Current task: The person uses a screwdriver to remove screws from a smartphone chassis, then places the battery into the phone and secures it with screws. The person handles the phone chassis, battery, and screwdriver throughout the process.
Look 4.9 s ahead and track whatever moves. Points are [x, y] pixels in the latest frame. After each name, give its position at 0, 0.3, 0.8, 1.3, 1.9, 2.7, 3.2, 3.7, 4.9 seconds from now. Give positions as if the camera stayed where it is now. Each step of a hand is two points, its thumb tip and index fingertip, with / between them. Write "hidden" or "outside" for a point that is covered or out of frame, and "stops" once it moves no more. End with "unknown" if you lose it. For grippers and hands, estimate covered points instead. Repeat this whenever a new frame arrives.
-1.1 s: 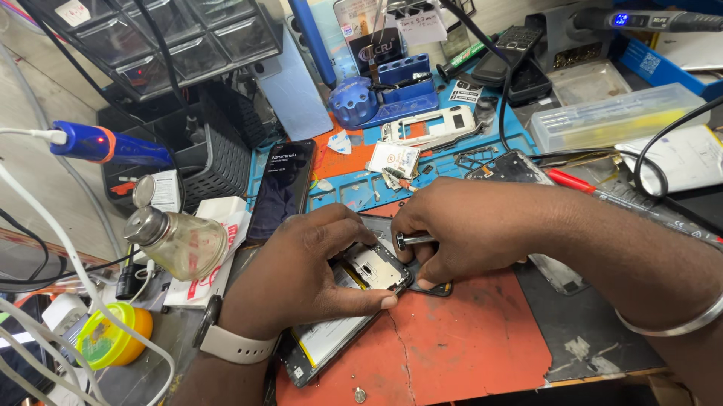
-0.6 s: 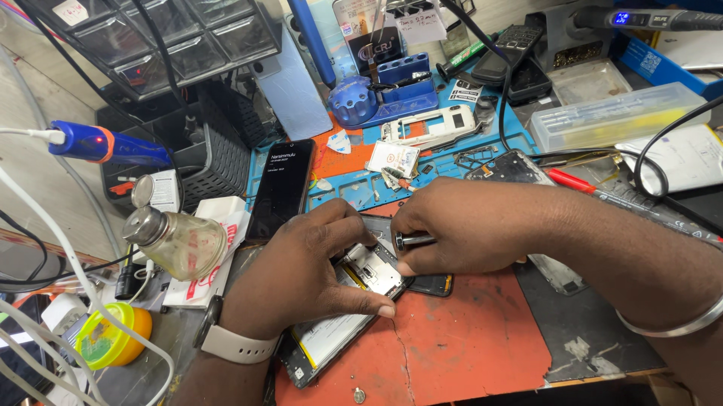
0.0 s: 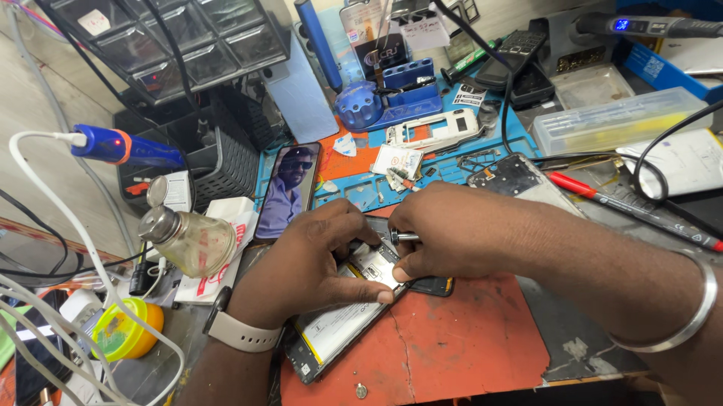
open smartphone chassis with battery: [342, 306] [350, 307] [352, 306] [350, 308] [349, 308] [323, 307] [326, 307] [327, 309] [324, 303]
silver precision screwdriver: [409, 237] [421, 235] [430, 236] [428, 236] [417, 226] [414, 149] [387, 192] [392, 195] [362, 212]
left hand: [390, 311]/[374, 246] [392, 312]/[378, 246] [392, 289]/[377, 245] [391, 292]/[378, 244] [391, 308]/[365, 235] [348, 248]/[362, 228] [347, 250]/[360, 226] [347, 251]/[359, 228] [342, 244]/[350, 222]
right hand: [396, 286]/[411, 253] [396, 269]/[427, 254] [435, 273]/[437, 256] [420, 279]/[427, 259] [417, 271]/[419, 277] [386, 158]/[398, 164] [373, 211]/[376, 178] [374, 216]/[387, 184] [359, 224]/[356, 203]

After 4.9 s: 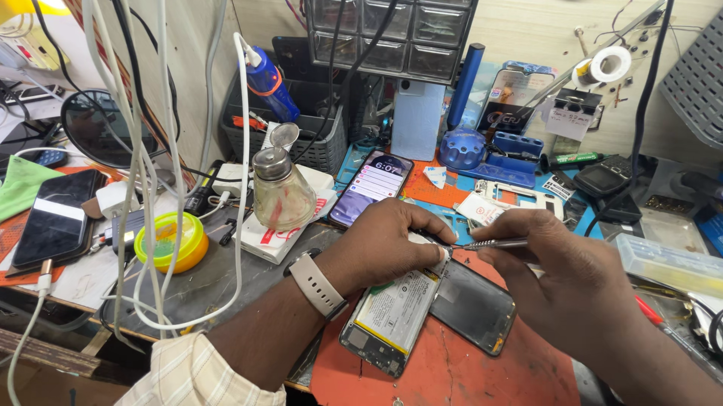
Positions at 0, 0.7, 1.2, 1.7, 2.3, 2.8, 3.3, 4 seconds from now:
open smartphone chassis with battery: [396, 304] [403, 305] [405, 307] [404, 305] [417, 296] [413, 290] [417, 297] [414, 281]
silver precision screwdriver: [497, 244] [515, 235] [518, 236] [527, 233] [552, 209] [520, 245] [521, 244] [563, 219]
left hand: [441, 261]/[449, 244] [443, 290]/[460, 251] [452, 291]/[462, 257] [449, 287]/[461, 242] [453, 265]/[459, 230] [454, 234]/[466, 220] [458, 246]/[467, 220] [449, 215]/[460, 212]
right hand: [487, 252]/[496, 233] [491, 249]/[516, 210] [500, 253]/[511, 215] [497, 260]/[519, 210] [535, 214]/[539, 169] [478, 262]/[476, 222] [489, 256]/[480, 232] [592, 184]/[547, 215]

